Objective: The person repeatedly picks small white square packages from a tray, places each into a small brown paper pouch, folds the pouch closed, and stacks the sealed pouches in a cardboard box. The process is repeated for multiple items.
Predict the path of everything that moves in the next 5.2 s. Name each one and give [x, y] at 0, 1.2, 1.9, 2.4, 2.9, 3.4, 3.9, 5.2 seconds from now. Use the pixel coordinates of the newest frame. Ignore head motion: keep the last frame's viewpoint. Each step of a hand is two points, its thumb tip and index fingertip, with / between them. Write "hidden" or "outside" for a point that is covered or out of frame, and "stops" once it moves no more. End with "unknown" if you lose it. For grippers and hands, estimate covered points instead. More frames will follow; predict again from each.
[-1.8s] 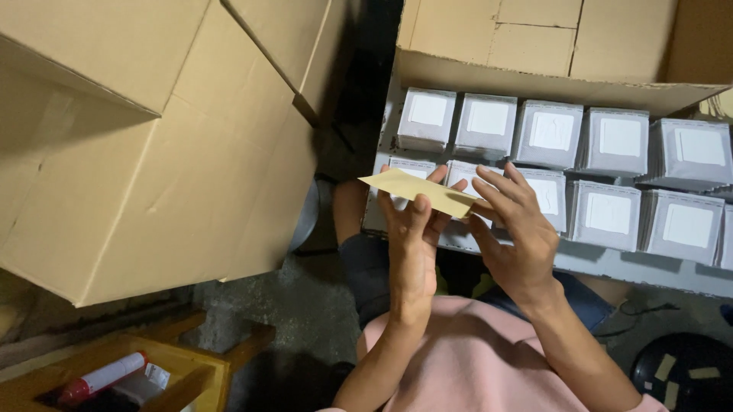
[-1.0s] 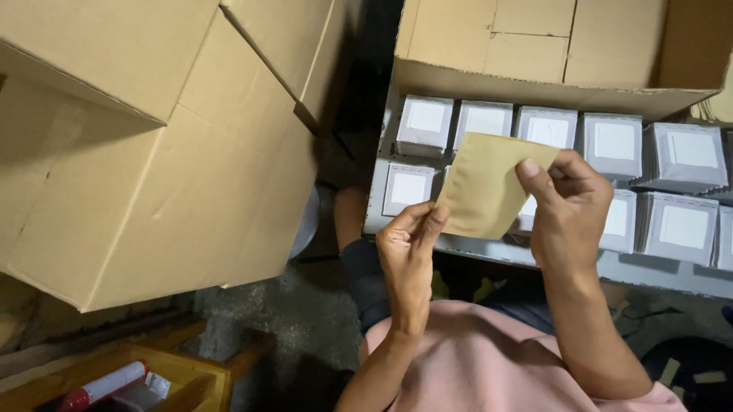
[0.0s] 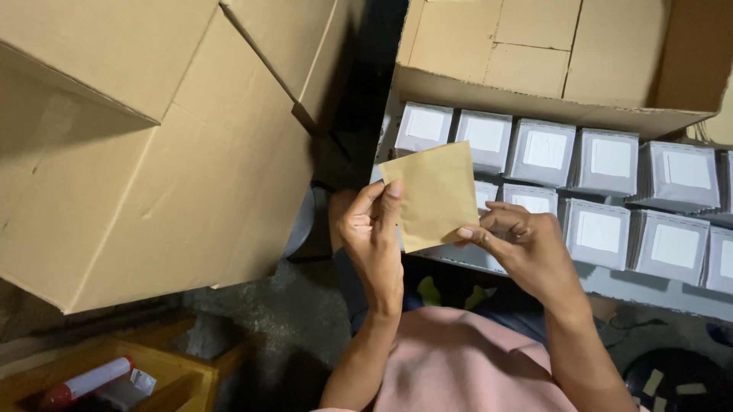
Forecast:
brown paper pouch: [433, 197] outside outside outside outside outside stops
left hand: [400, 187]/[406, 194] [509, 72]/[502, 43] outside outside outside outside [413, 132]/[414, 111] [428, 127]/[403, 108]
right hand: [462, 230]/[468, 235] outside outside outside outside outside outside unknown

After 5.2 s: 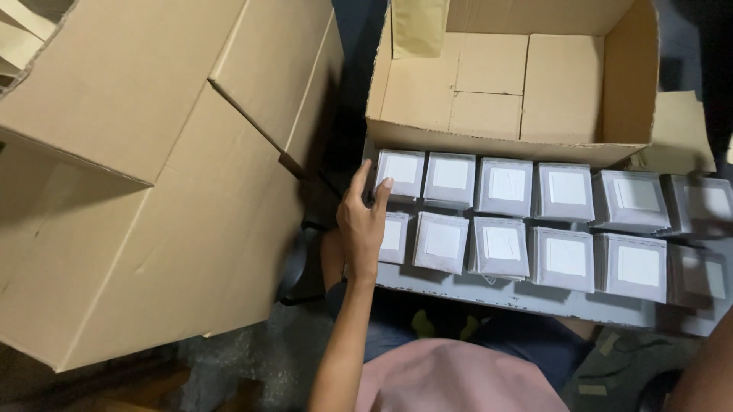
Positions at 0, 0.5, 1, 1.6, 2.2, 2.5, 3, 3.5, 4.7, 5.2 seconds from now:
brown paper pouch: hidden [528, 219] [471, 247] [475, 251] [474, 262] [458, 261] [458, 261] [452, 260] [462, 270] [469, 258]
left hand: [389, 178]/[369, 161] [485, 246]/[469, 235] [425, 243]/[425, 255] [433, 256]/[431, 250] [422, 256]/[421, 259] [408, 246]/[411, 263] [409, 246]/[413, 260] [404, 247]/[409, 256] [413, 253]/[416, 251] [414, 259]/[416, 253]

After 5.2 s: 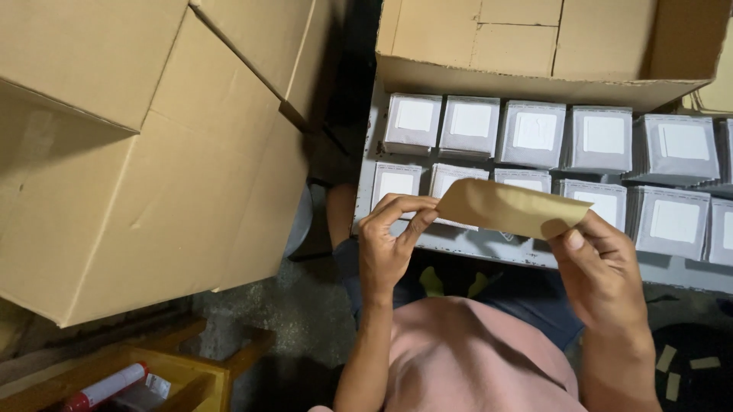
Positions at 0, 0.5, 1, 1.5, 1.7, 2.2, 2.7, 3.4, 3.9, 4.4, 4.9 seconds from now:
brown paper pouch: [511, 208] [469, 204] [406, 208] [319, 203] [308, 208] [302, 208] [339, 189] [378, 184] [370, 189] [374, 192] [385, 194]
white square packet: [395, 184] [395, 184] [395, 184] [395, 184] [395, 184] [392, 182] [463, 160] [459, 189] [453, 189] [456, 193] [456, 207]
left hand: [437, 212]/[438, 206] [383, 192]/[419, 167] [423, 237]/[365, 169] [328, 211]/[280, 186] [316, 217]/[270, 193] [308, 218]/[263, 192] [333, 193]/[303, 175] [369, 184]/[346, 171] [383, 190]/[330, 178] [392, 200]/[333, 175] [400, 203]/[342, 172]
right hand: [573, 234]/[548, 209] [479, 282]/[494, 211] [419, 281]/[422, 224] [411, 225]/[400, 208] [392, 218]/[377, 208] [393, 211]/[378, 201] [494, 164]/[476, 152] [453, 196]/[464, 193] [457, 198]/[460, 191] [459, 198]/[463, 191] [453, 207]/[452, 199]

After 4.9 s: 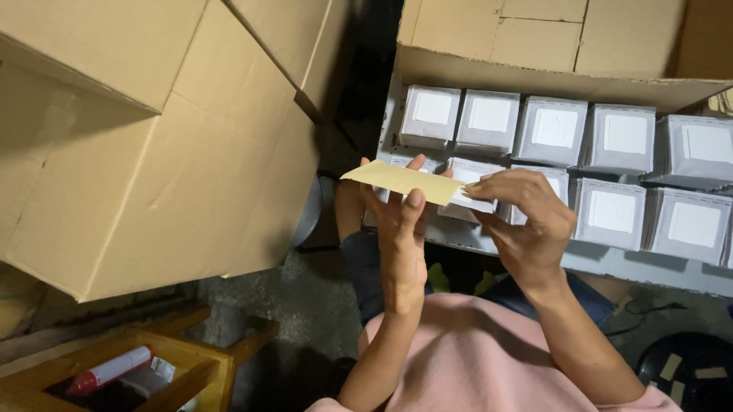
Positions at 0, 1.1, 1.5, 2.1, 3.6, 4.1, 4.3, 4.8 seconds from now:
brown paper pouch: [403, 182] [423, 188] [502, 173] [492, 198] [540, 113] outside outside outside
left hand: [419, 190]/[359, 159] [423, 195]/[387, 159] [448, 199]/[451, 213] [460, 214]/[466, 219] [470, 160]/[464, 136] outside outside outside
right hand: [471, 197]/[472, 189] [463, 199]/[484, 173] [548, 151]/[546, 152] [502, 172]/[502, 186] [578, 87]/[589, 101] outside outside outside

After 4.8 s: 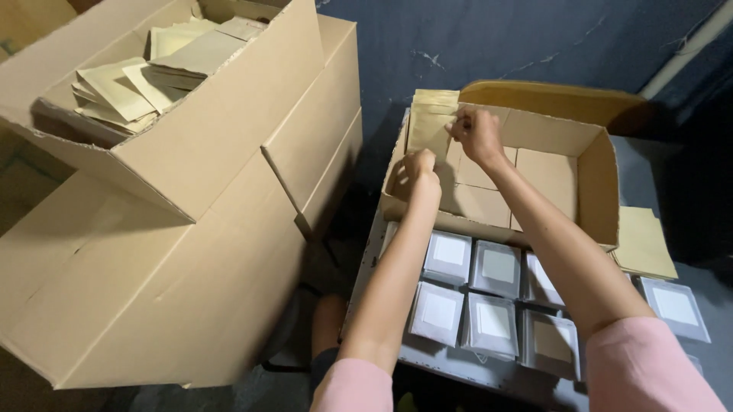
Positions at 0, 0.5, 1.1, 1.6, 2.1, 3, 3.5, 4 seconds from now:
brown paper pouch: [432, 134] [431, 129] [450, 148] stops
brown paper pouch: [644, 240] [644, 240] [644, 240] [644, 240] [644, 240] [644, 240] [659, 242] [685, 253]
left hand: [436, 161]/[426, 160] [437, 152]/[430, 155] [441, 145]/[426, 147] [433, 208]/[435, 191] [412, 262]/[421, 248] [419, 249]/[416, 236] [405, 244]/[409, 231] [422, 249]/[411, 232]
right hand: [449, 128]/[454, 120] [449, 124]/[456, 111] [475, 128]/[477, 111] [644, 185]/[644, 176] [664, 253]/[682, 251] [640, 253]/[664, 256] [671, 258]/[686, 252] [703, 287]/[699, 295]

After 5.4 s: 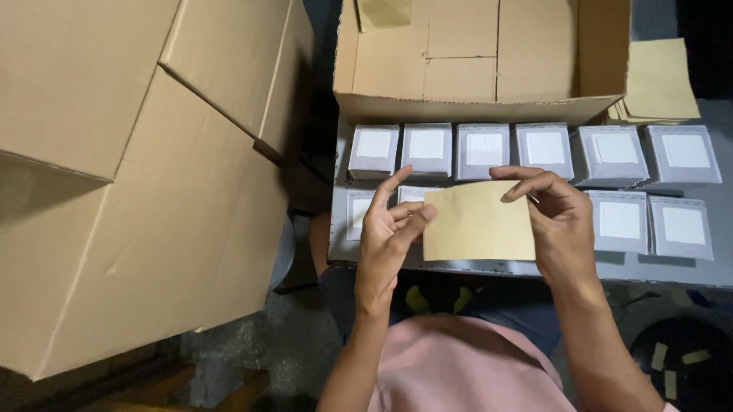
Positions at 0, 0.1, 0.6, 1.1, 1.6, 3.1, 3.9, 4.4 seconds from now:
brown paper pouch: [478, 221] [470, 219] [455, 205] [447, 203] [445, 206] [458, 225] [445, 209] [438, 199]
left hand: [431, 209]/[408, 169] [432, 213]/[397, 168] [433, 208]/[420, 199] [416, 203]/[404, 195] [418, 207]/[404, 197] [420, 231]/[413, 224] [396, 202]/[402, 196] [381, 184]/[389, 180]
right hand: [506, 197]/[510, 198] [510, 195]/[509, 196] [488, 205]/[507, 177] [488, 216]/[511, 194] [481, 221]/[500, 198] [484, 226]/[499, 234] [492, 205]/[479, 202] [483, 203]/[469, 204]

